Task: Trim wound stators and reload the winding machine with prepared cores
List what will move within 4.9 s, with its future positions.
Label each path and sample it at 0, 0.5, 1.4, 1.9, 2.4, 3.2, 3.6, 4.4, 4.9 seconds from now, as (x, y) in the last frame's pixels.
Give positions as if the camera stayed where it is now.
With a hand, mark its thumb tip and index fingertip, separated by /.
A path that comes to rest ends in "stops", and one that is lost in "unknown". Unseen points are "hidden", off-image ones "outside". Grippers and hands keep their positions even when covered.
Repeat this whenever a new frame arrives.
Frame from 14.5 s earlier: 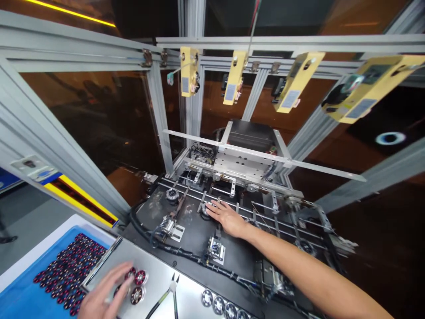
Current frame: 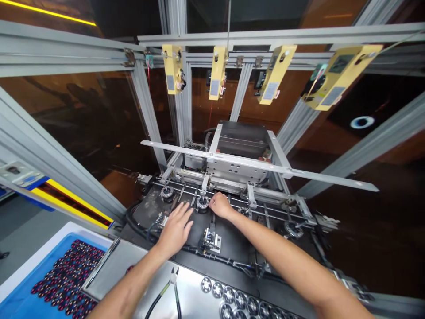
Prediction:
left hand: (190, 220)/(194, 209) (206, 218)/(208, 205) (207, 218)/(209, 210) (249, 236)/(252, 222) (249, 240)/(252, 223) (294, 252)/(300, 241) (297, 257)/(305, 245) (297, 259)/(301, 247) (297, 259)/(302, 247)
right hand: (206, 202)/(207, 198) (206, 195)/(208, 194) (262, 217)/(262, 214) (251, 214)/(252, 212) (250, 204)/(251, 202) (312, 235)/(311, 231) (301, 230)/(301, 227) (309, 234)/(308, 234) (308, 232)/(306, 232)

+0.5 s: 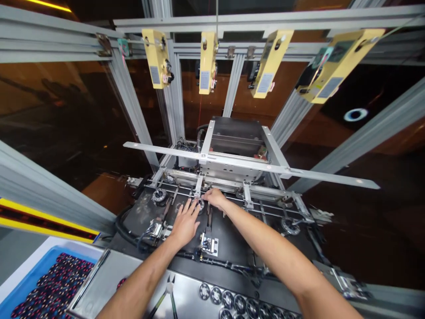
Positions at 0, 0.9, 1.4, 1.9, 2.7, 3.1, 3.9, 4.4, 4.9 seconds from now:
left hand: (201, 222)/(203, 207) (203, 223)/(204, 213) (247, 238)/(250, 223) (247, 241)/(250, 223) (293, 252)/(299, 240) (296, 256)/(303, 243) (296, 258)/(299, 245) stops
right hand: (201, 197)/(203, 195) (260, 217)/(260, 214) (248, 214)/(249, 211) (246, 203)/(248, 201) (310, 232)/(308, 229) (299, 227)/(299, 224) (306, 231)/(305, 230) (305, 229)/(304, 229) (307, 227)/(306, 226)

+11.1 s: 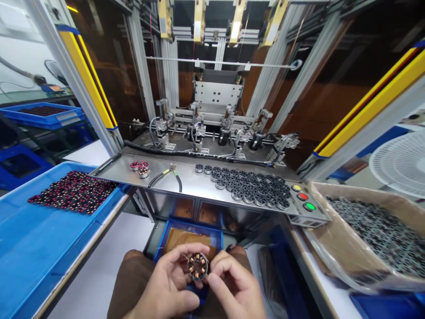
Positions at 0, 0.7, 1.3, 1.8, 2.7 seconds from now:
copper-wound stator: (198, 266) (200, 282) (200, 283) (195, 276) (198, 288)
left hand: (199, 299)/(202, 249) (203, 285)/(205, 266) (202, 290)/(205, 268) (200, 289)/(200, 260) (202, 300)/(204, 269)
right hand: (211, 273)/(214, 285) (217, 268)/(216, 283) (214, 268)/(216, 280) (212, 281)/(214, 291) (218, 296)/(218, 300)

